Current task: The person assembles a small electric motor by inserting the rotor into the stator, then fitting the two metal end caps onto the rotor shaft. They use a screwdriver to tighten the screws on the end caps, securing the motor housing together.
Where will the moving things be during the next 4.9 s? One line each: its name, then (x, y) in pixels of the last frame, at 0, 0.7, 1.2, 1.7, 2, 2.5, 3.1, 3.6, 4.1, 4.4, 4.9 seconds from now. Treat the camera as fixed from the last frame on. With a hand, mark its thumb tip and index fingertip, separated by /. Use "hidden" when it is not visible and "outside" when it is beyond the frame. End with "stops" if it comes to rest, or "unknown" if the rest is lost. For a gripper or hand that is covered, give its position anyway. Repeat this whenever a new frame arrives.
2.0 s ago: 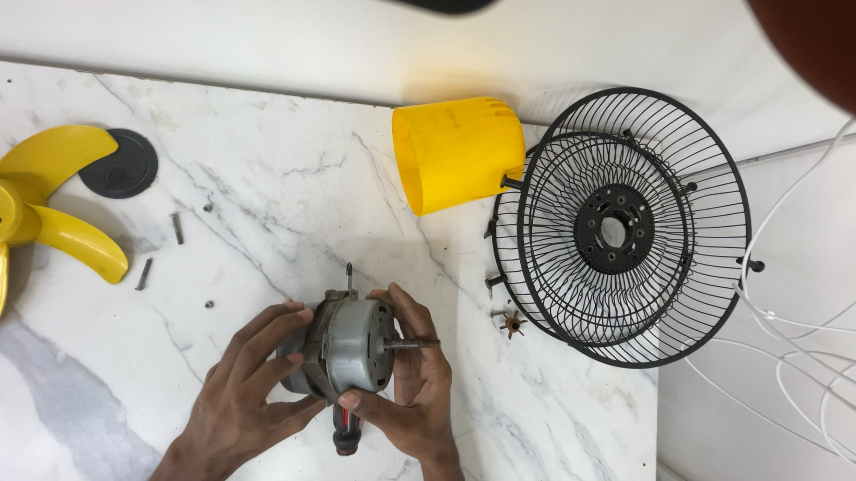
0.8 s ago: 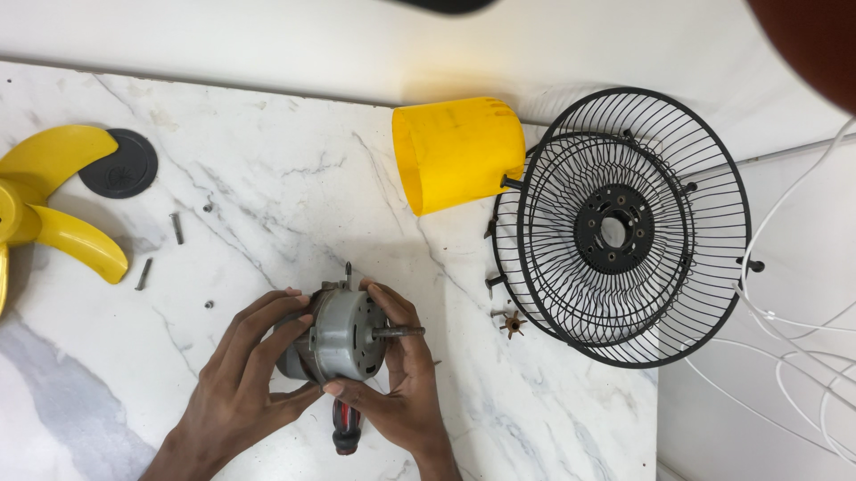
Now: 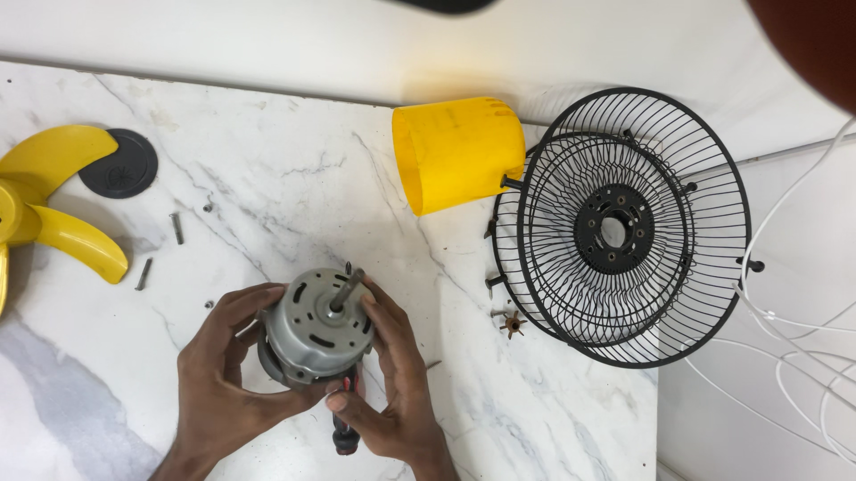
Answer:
grey electric motor body with shaft: (321, 325) (325, 324) (294, 343) (272, 288) (265, 269) (261, 262) (295, 295) (304, 307) (333, 338) stops
grey metal motor end cap: (284, 363) (307, 369) (287, 386) (276, 331) (269, 316) (273, 306) (313, 338) (326, 348) hidden hidden hidden
screwdriver with red and black handle: (346, 389) (346, 389) (346, 389) (346, 389) (350, 362) (395, 338) (401, 332) (409, 331) (398, 401) (368, 407) (378, 385)
left hand: (327, 384)/(276, 291) (281, 378)/(279, 291) (270, 390)/(283, 298) (278, 351)/(234, 265) (280, 347)/(226, 261) (281, 331)/(221, 253) (287, 331)/(280, 297) (294, 340)/(307, 319) (300, 356)/(343, 373) (293, 343)/(325, 370) (327, 366)/(343, 358)
right hand: (331, 397)/(368, 295) (319, 390)/(364, 297) (306, 405)/(324, 314) (319, 365)/(361, 354) (338, 360)/(355, 364) (376, 345)/(394, 331) (385, 336)/(402, 324) (402, 334)/(402, 320) (355, 361)/(355, 352) (334, 364)/(351, 352) (349, 351)/(363, 338)

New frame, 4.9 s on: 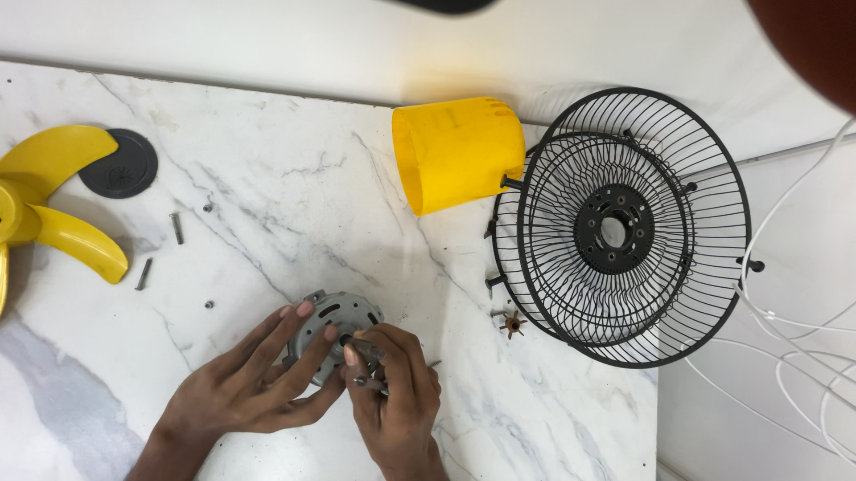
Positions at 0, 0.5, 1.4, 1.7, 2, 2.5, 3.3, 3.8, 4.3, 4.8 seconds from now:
grey electric motor body with shaft: (336, 334) (332, 337) (298, 350) (311, 376) (322, 354) (302, 369) (272, 391) (328, 364) (321, 347) (329, 334)
grey metal motor end cap: hidden hidden (317, 407) (310, 446) (326, 411) (310, 428) (284, 460) (326, 434) (340, 406) (352, 381)
screwdriver with red and black handle: (377, 383) (374, 368) (401, 389) (374, 394) (377, 388) (367, 391) (348, 408) (389, 394) (387, 398) (385, 374)
left hand: (326, 365)/(342, 357) (323, 365)/(329, 358) (299, 412)/(263, 320) (307, 472)/(287, 347) (303, 476)/(298, 316) (247, 317)/(286, 292) (233, 328)/(272, 330) (320, 436)/(302, 325) (307, 371)/(302, 353) (314, 380)/(297, 310)
right hand: (348, 350)/(362, 337) (318, 356)/(375, 295) (342, 379)/(362, 319) (353, 408)/(329, 330) (369, 353)/(338, 319) (344, 362)/(311, 337) (293, 418)/(299, 345) (355, 387)/(344, 335) (330, 384)/(352, 316) (300, 399)/(370, 313)

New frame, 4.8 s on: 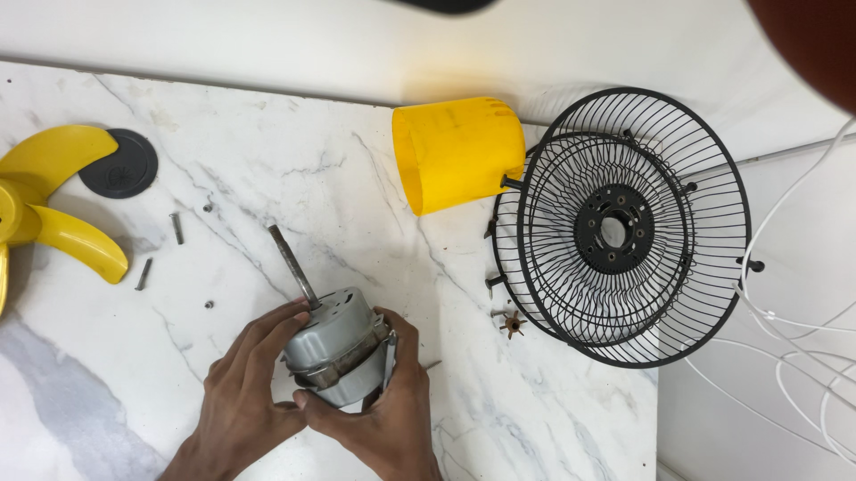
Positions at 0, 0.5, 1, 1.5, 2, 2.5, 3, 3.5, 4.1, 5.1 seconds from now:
grey electric motor body with shaft: (330, 334) (334, 308) (316, 307) (315, 306) (313, 309) (302, 308) (310, 318) (310, 321) (309, 319) (321, 330)
grey metal motor end cap: (353, 381) (362, 342) (340, 344) (345, 364) (426, 317) (408, 318) (419, 328) (419, 313) (424, 325) (424, 325)
screwdriver with red and black handle: (387, 374) (399, 377) (377, 388) (375, 415) (448, 361) (433, 338) (463, 334) (438, 397) (381, 407) (376, 438)
left hand: (315, 380)/(298, 310) (310, 364)/(302, 293) (287, 336)/(302, 297) (283, 331)/(293, 290) (275, 327)/(284, 288) (260, 332)/(270, 286) (267, 338)/(282, 294) (266, 333)/(277, 292) (264, 332)/(274, 290) (288, 351)/(279, 302)
right hand: (302, 399)/(371, 313) (322, 369)/(396, 299) (306, 373)/(376, 306) (308, 390)/(390, 324) (387, 335)/(461, 297) (386, 324)/(445, 293) (458, 312)/(440, 337) (440, 342)/(449, 328) (350, 375)/(343, 357) (348, 398)/(341, 368)

